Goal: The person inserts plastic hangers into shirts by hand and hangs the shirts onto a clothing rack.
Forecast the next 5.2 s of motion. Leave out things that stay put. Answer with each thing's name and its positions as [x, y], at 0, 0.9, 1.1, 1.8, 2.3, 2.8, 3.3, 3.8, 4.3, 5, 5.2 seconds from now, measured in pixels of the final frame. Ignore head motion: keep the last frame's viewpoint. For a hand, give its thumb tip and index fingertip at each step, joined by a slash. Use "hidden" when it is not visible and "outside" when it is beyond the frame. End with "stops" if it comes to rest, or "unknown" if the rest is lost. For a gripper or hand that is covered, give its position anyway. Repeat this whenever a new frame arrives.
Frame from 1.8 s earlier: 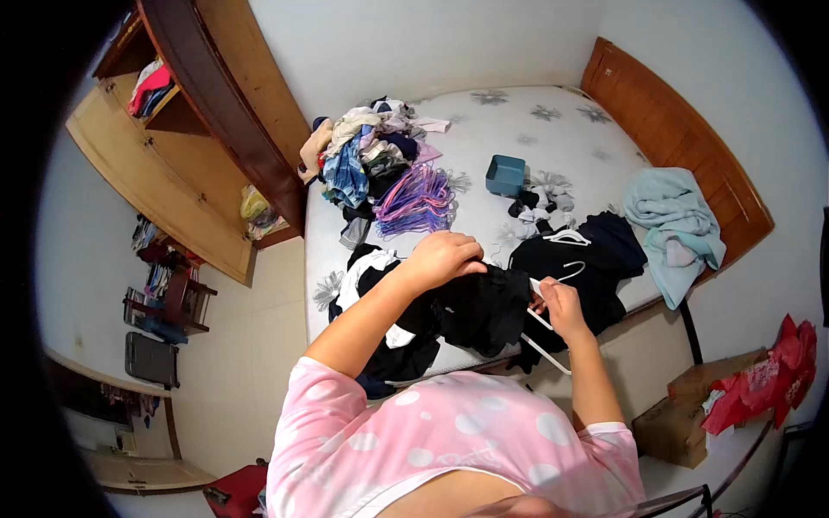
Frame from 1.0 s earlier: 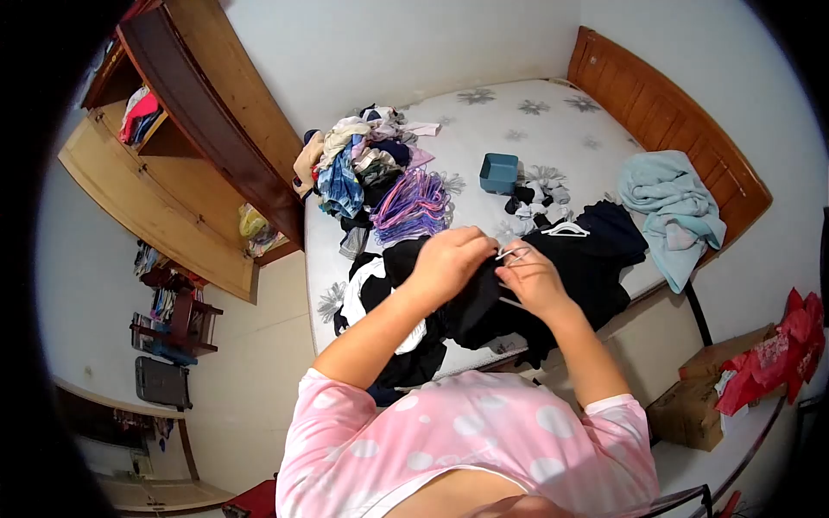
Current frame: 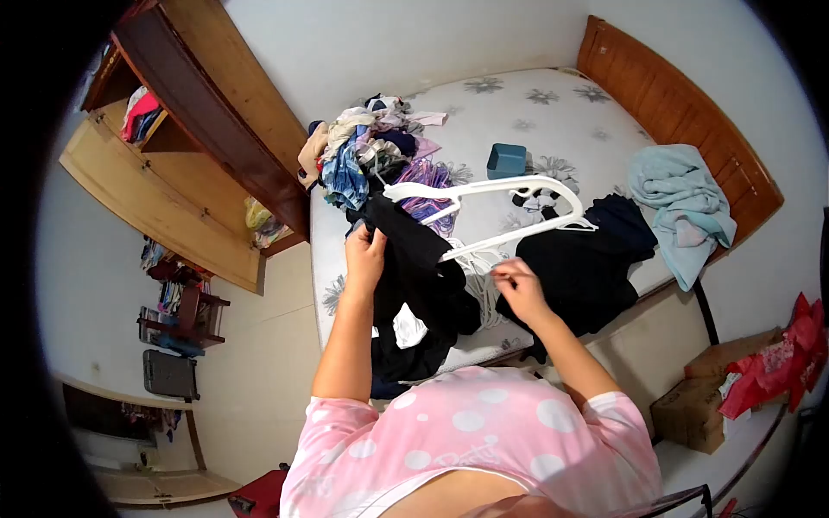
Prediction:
black polo shirt: [421, 269] [433, 289] [444, 292] [466, 288] [451, 295] [448, 280] [448, 279] [464, 313] [549, 313] [573, 268] [575, 260]
white plastic hanger: [434, 214] [427, 240] [433, 240] [442, 243] [441, 258] [478, 219] [453, 234] [472, 282] [583, 268] [578, 229] [574, 218]
left hand: [380, 226]/[386, 230] [378, 254]/[371, 251] [384, 254]/[373, 251] [387, 267]/[374, 264] [393, 279]/[380, 271] [351, 264]/[340, 249] [370, 255]/[357, 224] [444, 238]/[461, 226] [494, 300]/[505, 294] [523, 272]/[518, 269] [533, 260]/[525, 258]
right hand: [499, 280]/[495, 274] [535, 254]/[531, 235] [563, 269]/[547, 244] [555, 263]/[551, 241] [514, 262]/[512, 247] [548, 231]/[546, 218] [523, 248]/[526, 238] [530, 298]/[540, 288] [626, 282]/[638, 292] [604, 232]/[609, 228] [597, 222]/[602, 219]

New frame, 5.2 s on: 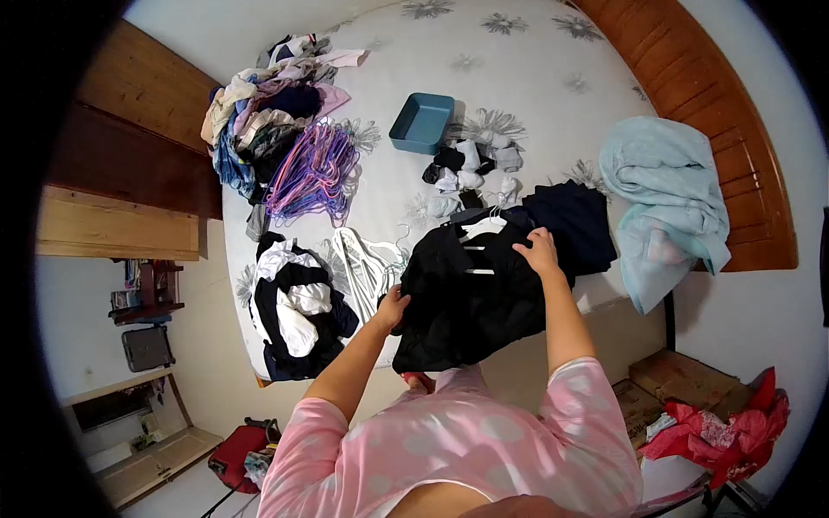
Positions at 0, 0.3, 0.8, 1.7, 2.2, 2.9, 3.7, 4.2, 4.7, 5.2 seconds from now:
black polo shirt: [469, 300] [467, 296] [460, 300] [316, 481] outside outside outside outside outside outside
white plastic hanger: [482, 236] [481, 232] [470, 242] [276, 465] outside outside outside outside stops
black top on a white hanger: hidden hidden hidden [328, 459] [272, 511] [247, 512] outside outside outside outside
black garment on a white hanger: hidden [481, 217] [481, 217] [331, 457] outside outside outside outside outside outside
left hand: [409, 296]/[405, 287] [421, 303]/[420, 294] [408, 311]/[410, 306] [295, 474]/[296, 459] outside outside outside outside stops
right hand: [516, 247]/[529, 239] [508, 248]/[520, 238] [500, 256]/[513, 240] [298, 467]/[292, 455] outside/[246, 513] outside outside outside outside outside

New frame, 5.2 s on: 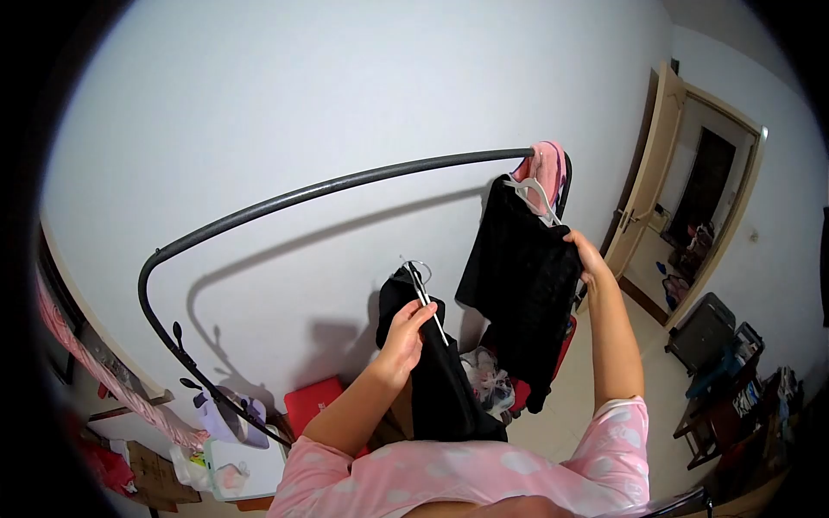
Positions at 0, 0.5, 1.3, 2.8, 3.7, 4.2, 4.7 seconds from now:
black polo shirt: [438, 376] [460, 367] [456, 349] [460, 354] [499, 300] [502, 297] [499, 286]
white plastic hanger: [424, 295] [450, 273] [440, 261] [434, 254] [501, 191] [498, 199] [500, 201]
black top on a white hanger: [451, 376] [480, 363] [521, 317] [517, 296] stops
black garment on a white hanger: [521, 278] [532, 304] stops
left hand: [433, 305]/[433, 306] [458, 277]/[460, 276] [452, 273]/[454, 266] [445, 267]/[450, 258] [453, 277]/[455, 269] [462, 299]/[464, 294] [499, 351]/[503, 343]
right hand: [565, 235]/[553, 234] [524, 295]/[520, 279] [553, 284]/[551, 272] [547, 268]/[547, 246] [565, 251]/[567, 247] [551, 261]/[560, 249] [573, 384]/[587, 365]

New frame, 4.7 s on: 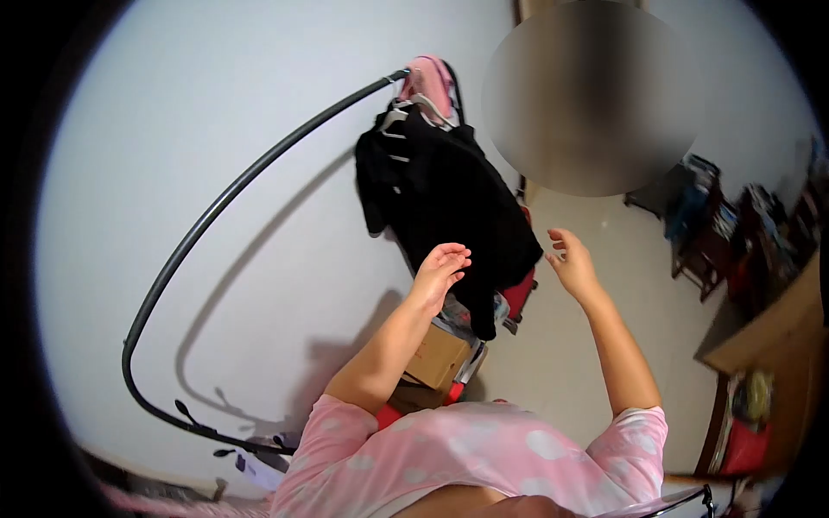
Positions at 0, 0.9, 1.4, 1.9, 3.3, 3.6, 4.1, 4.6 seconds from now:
left hand: [461, 256]/[461, 248] [600, 512]/[605, 505] outside outside outside outside outside unknown
right hand: [547, 255]/[551, 232] outside outside outside outside outside outside unknown

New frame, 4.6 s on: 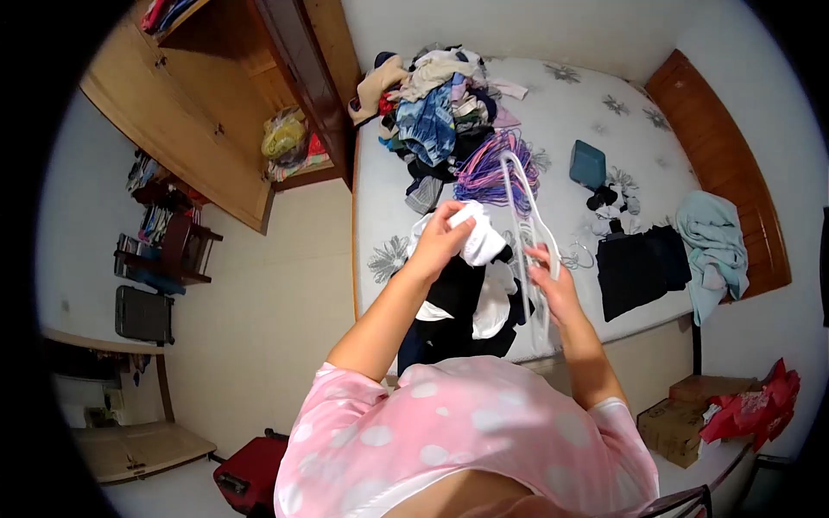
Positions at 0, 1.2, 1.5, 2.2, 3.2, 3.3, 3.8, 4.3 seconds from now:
white plastic hanger: [534, 246] [630, 218] [596, 227] [605, 225] [605, 211] [606, 215] [589, 261] [554, 256]
white T-shirt: [466, 236] [553, 227] [535, 257] [541, 248] [548, 248] [541, 247] [519, 258] [533, 262]
left hand: [472, 219]/[469, 211] [560, 185]/[572, 178] [513, 237]/[517, 223] [539, 202]/[543, 193] [551, 195]/[559, 202] [542, 190]/[551, 196] [530, 180]/[539, 187] [578, 216]/[571, 214]
right hand: [531, 270]/[528, 252] [667, 233]/[664, 221] [632, 241]/[626, 233] [625, 237]/[623, 230] [630, 218]/[626, 212] [627, 229]/[623, 220] [632, 287]/[622, 272] [587, 276]/[578, 262]

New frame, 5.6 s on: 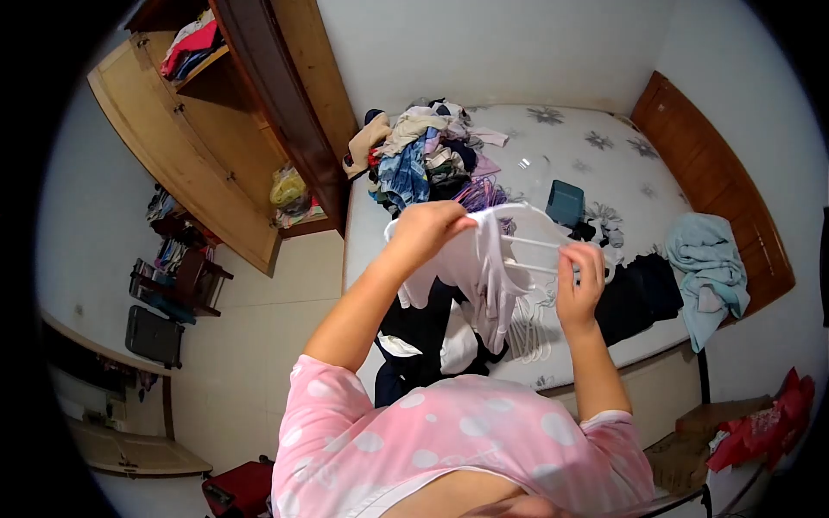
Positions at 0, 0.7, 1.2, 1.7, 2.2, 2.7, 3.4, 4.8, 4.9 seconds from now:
white plastic hanger: [512, 240] [496, 229] [442, 223] [444, 230] [421, 219] [423, 220] [489, 189] [634, 274] [630, 275]
white T-shirt: [473, 272] [439, 271] [439, 279] [464, 280] [427, 271] [404, 277] [444, 261] [614, 307] [610, 308]
left hand: [473, 224]/[461, 218] [434, 225]/[423, 220] [382, 229]/[373, 228] [392, 229]/[378, 226] [369, 227]/[359, 228] [355, 220]/[351, 217] [395, 183]/[386, 172] [566, 332]/[558, 340] [564, 336]/[556, 344]
right hand: [561, 252]/[564, 245] [480, 269]/[477, 265] [536, 273]/[525, 252] [569, 273]/[546, 242] [525, 240]/[525, 215] [483, 230]/[491, 231] [577, 228]/[590, 229] [662, 292]/[666, 297] [657, 293]/[661, 297]

